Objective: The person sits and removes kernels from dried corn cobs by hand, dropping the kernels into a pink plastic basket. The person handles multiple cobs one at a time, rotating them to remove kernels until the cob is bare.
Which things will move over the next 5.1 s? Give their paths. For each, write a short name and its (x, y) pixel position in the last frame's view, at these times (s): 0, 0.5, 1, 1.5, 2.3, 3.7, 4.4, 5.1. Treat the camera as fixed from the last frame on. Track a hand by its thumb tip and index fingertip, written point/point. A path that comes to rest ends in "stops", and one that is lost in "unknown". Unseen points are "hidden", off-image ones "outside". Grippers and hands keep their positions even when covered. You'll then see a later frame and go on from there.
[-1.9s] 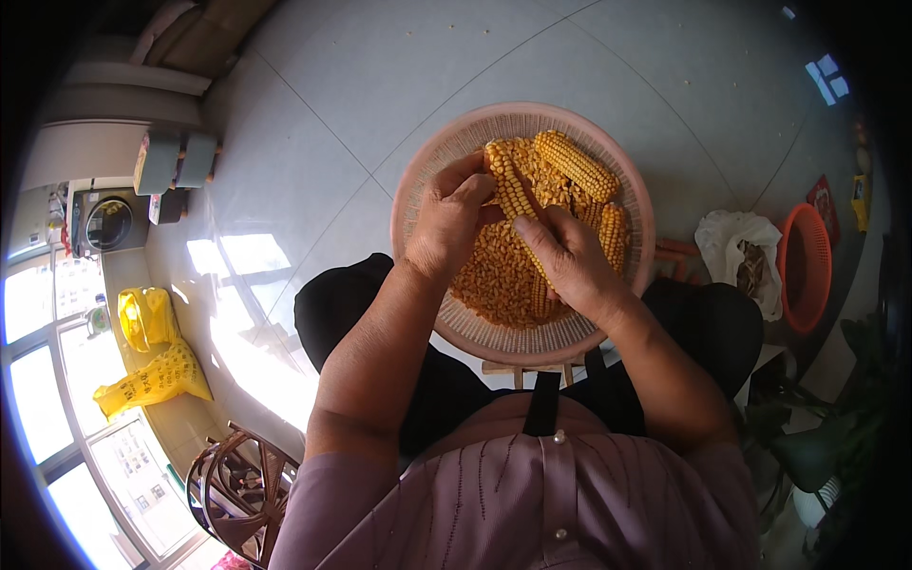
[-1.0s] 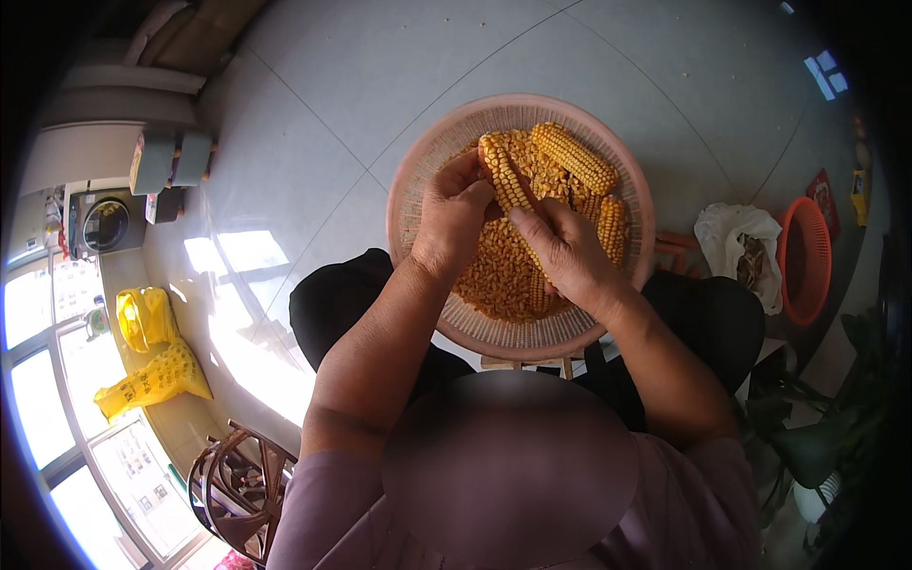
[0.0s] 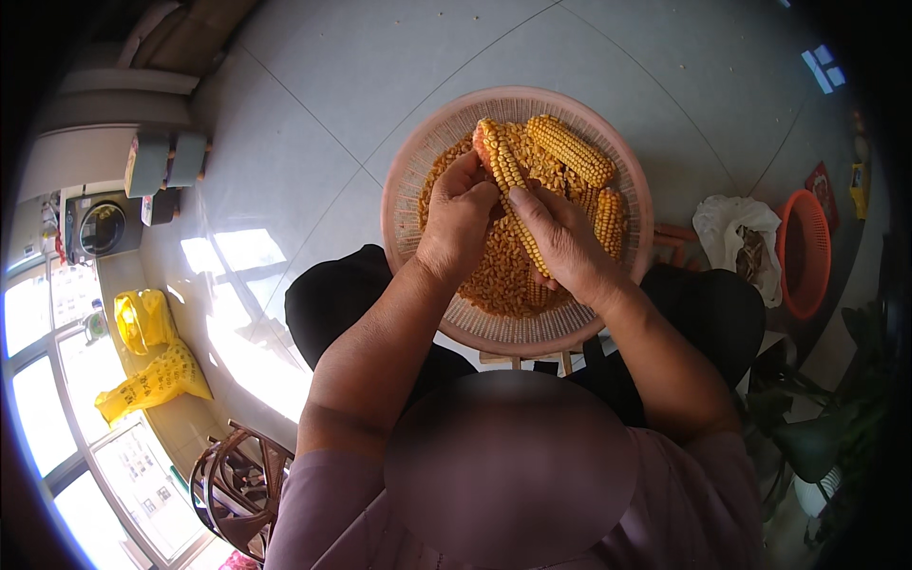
dried corn cob: (513, 195) (517, 192) (521, 189) (521, 190) (530, 182) (550, 164) (562, 191) (559, 187)
left hand: (499, 187)/(507, 152) (508, 192)/(520, 160) (515, 200)/(522, 161) (520, 200)/(527, 163) (525, 196)/(545, 164) (546, 189)/(532, 164) (551, 197)/(553, 192) (536, 183)/(540, 177)
right hand: (519, 180)/(506, 206) (529, 174)/(508, 206) (535, 166)/(507, 205) (532, 167)/(505, 197) (545, 155)/(504, 191) (561, 148)/(528, 164) (564, 149)/(545, 162) (568, 146)/(542, 154)

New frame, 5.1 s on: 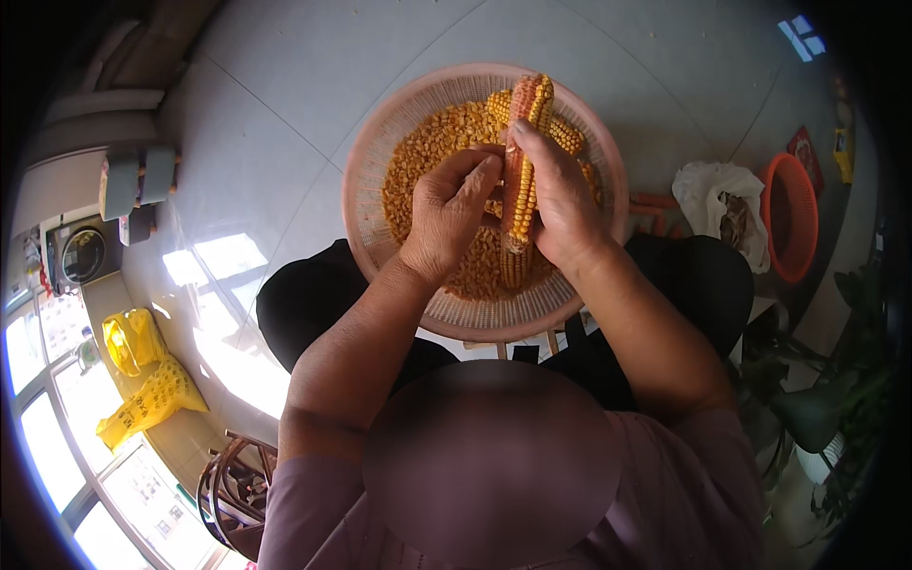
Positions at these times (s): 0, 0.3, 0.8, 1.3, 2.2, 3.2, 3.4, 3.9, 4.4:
dried corn cob: (523, 162) (510, 162) (459, 178) (450, 201) (440, 195) (478, 219) (479, 227) (488, 229) (498, 229)
left hand: (497, 161)/(504, 154) (488, 154)/(502, 163) (422, 117)/(437, 118) (400, 114)/(407, 136) (376, 116)/(401, 127) (425, 124)/(455, 142) (425, 135)/(461, 145) (434, 131)/(484, 149) (449, 136)/(493, 151)
right hand: (528, 119)/(503, 130) (511, 125)/(483, 144) (443, 199)/(450, 161) (460, 169)/(454, 208) (461, 202)/(441, 212) (468, 176)/(443, 195) (462, 186)/(447, 224) (475, 164)/(451, 207) (491, 151)/(456, 174)

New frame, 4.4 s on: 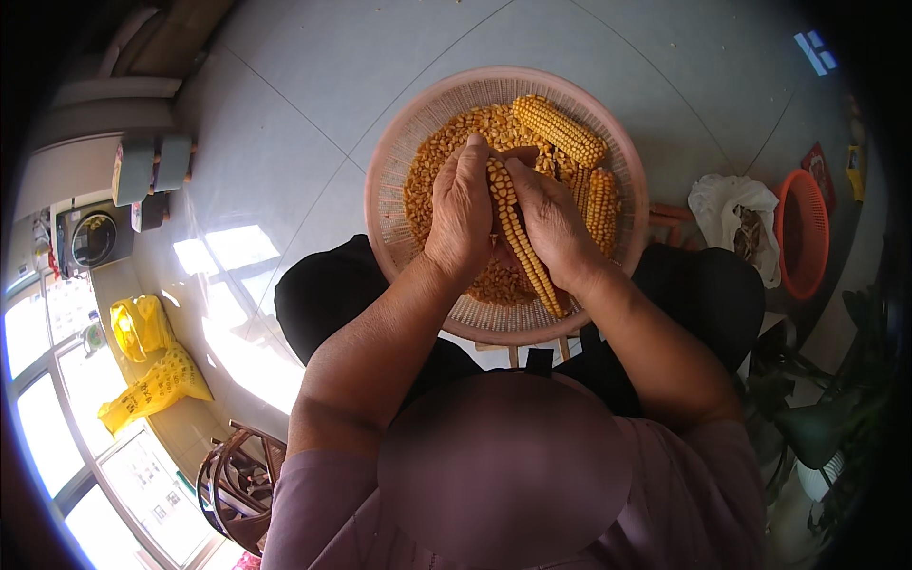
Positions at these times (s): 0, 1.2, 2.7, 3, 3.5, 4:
dried corn cob: (520, 234) (504, 204) (507, 208) (506, 209) (482, 193) (495, 175)
left hand: (476, 139)/(518, 156) (450, 117)/(491, 136) (469, 134)/(471, 150) (456, 124)/(477, 143) (411, 107)/(458, 114) (447, 124)/(491, 140)
right hand: (517, 156)/(480, 177) (485, 198)/(484, 188) (491, 230)/(506, 199) (492, 224)/(491, 216) (497, 192)/(491, 233) (489, 188)/(486, 168)

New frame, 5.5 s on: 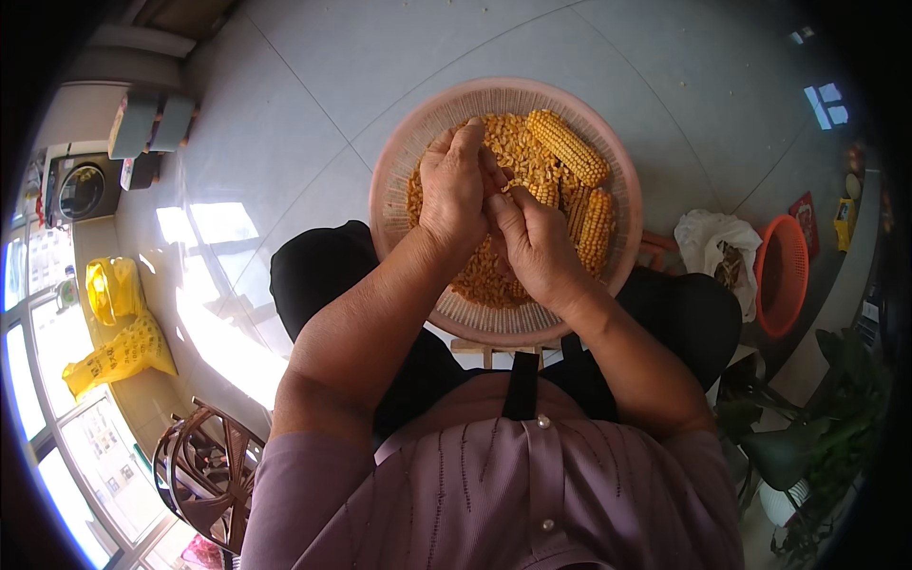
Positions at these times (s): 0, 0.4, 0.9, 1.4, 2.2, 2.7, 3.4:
dried corn cob: (496, 207) (498, 225) (480, 205) (481, 202) (460, 190) (453, 176) (455, 176)
left hand: (474, 122)/(485, 142) (467, 117)/(478, 140) (439, 108)/(454, 128) (437, 96)/(442, 119) (387, 96)/(397, 111) (368, 103)/(380, 118) (367, 105)/(375, 121)
right hand: (498, 195)/(492, 219) (505, 182)/(487, 219) (486, 201)/(495, 229) (510, 179)/(492, 209) (519, 185)/(493, 210) (493, 218)/(486, 229) (494, 220)/(484, 223)

